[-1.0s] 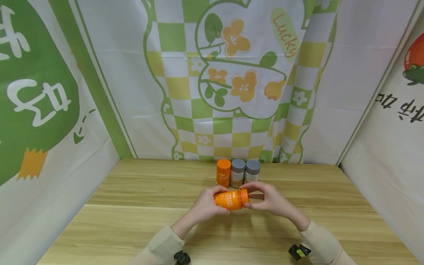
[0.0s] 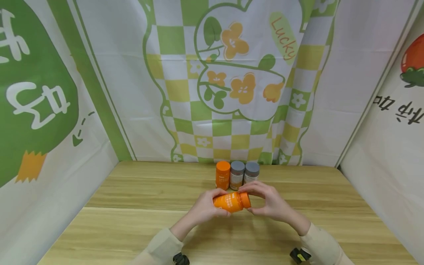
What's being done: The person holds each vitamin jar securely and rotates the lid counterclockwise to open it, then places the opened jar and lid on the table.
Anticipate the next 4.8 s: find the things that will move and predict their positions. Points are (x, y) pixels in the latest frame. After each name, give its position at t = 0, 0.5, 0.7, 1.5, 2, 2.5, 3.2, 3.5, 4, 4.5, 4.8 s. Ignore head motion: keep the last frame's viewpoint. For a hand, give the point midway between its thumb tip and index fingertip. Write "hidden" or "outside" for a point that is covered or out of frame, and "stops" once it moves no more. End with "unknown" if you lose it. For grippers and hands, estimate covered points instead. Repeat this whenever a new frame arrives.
orange vitamin jar: (228, 202) (228, 202) (228, 201) (226, 197) (222, 194) (216, 192) (209, 188) (206, 187) (204, 185) (199, 182) (196, 180)
orange jar lid: (246, 200) (247, 198) (247, 197) (255, 194) (260, 192) (266, 190) (272, 190) (274, 191) (278, 190) (280, 189) (282, 188)
left hand: (225, 203) (225, 202) (225, 202) (222, 199) (218, 196) (212, 191) (206, 187) (203, 186) (200, 184) (195, 181) (193, 179)
right hand: (237, 198) (239, 197) (240, 196) (246, 192) (251, 190) (257, 188) (262, 188) (263, 187) (266, 188) (270, 187) (271, 186)

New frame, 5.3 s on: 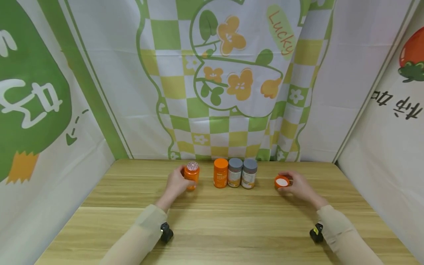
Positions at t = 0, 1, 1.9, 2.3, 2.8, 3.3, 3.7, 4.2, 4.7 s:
orange vitamin jar: (191, 175) (184, 173) stops
orange jar lid: (282, 182) (287, 180) stops
left hand: (188, 175) (180, 172) (178, 170) (177, 172) (177, 173) (177, 174) (175, 176) (174, 180) (183, 183)
right hand: (272, 180) (277, 178) (280, 177) (280, 177) (279, 177) (279, 177) (281, 177) (287, 179) (292, 185)

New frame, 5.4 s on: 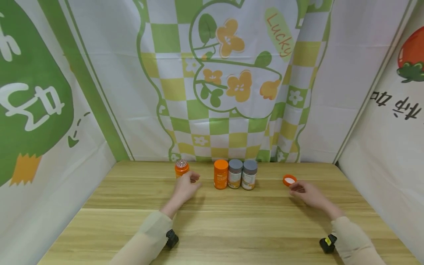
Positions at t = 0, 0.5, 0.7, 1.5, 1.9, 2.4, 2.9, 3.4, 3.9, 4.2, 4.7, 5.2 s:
orange jar lid: (221, 164) (221, 164) (221, 164) (221, 164) (221, 164) (221, 164) (221, 164) (221, 164) (221, 165) (222, 167) (223, 169) (226, 172)
left hand: (195, 178) (200, 176) (201, 175) (208, 175) (212, 176) (214, 176) (215, 176) (215, 176) (212, 176) (211, 177) (211, 179) (213, 183)
right hand: (281, 188) (273, 191) (270, 192) (261, 195) (259, 195) (256, 197) (253, 197) (252, 196) (250, 193) (249, 192) (247, 191) (245, 189)

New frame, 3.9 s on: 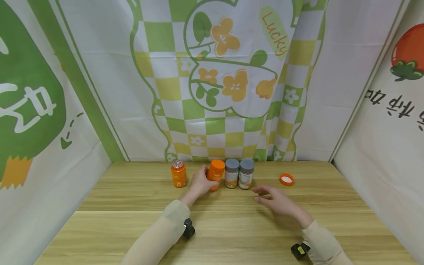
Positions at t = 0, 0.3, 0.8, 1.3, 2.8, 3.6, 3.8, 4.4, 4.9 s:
orange vitamin jar: (215, 177) (214, 176) (214, 178) (216, 181) (226, 192) (229, 197) (230, 198) stops
orange jar lid: (217, 165) (219, 167) (219, 169) (223, 172) (234, 184) (239, 189) (240, 190) (241, 191) (243, 192)
left hand: (209, 176) (208, 177) (207, 179) (209, 183) (219, 194) (223, 200) (225, 200) stops
right hand: (247, 193) (246, 192) (244, 190) (242, 188) (235, 184) (232, 183) (231, 183) (228, 186) (229, 187)

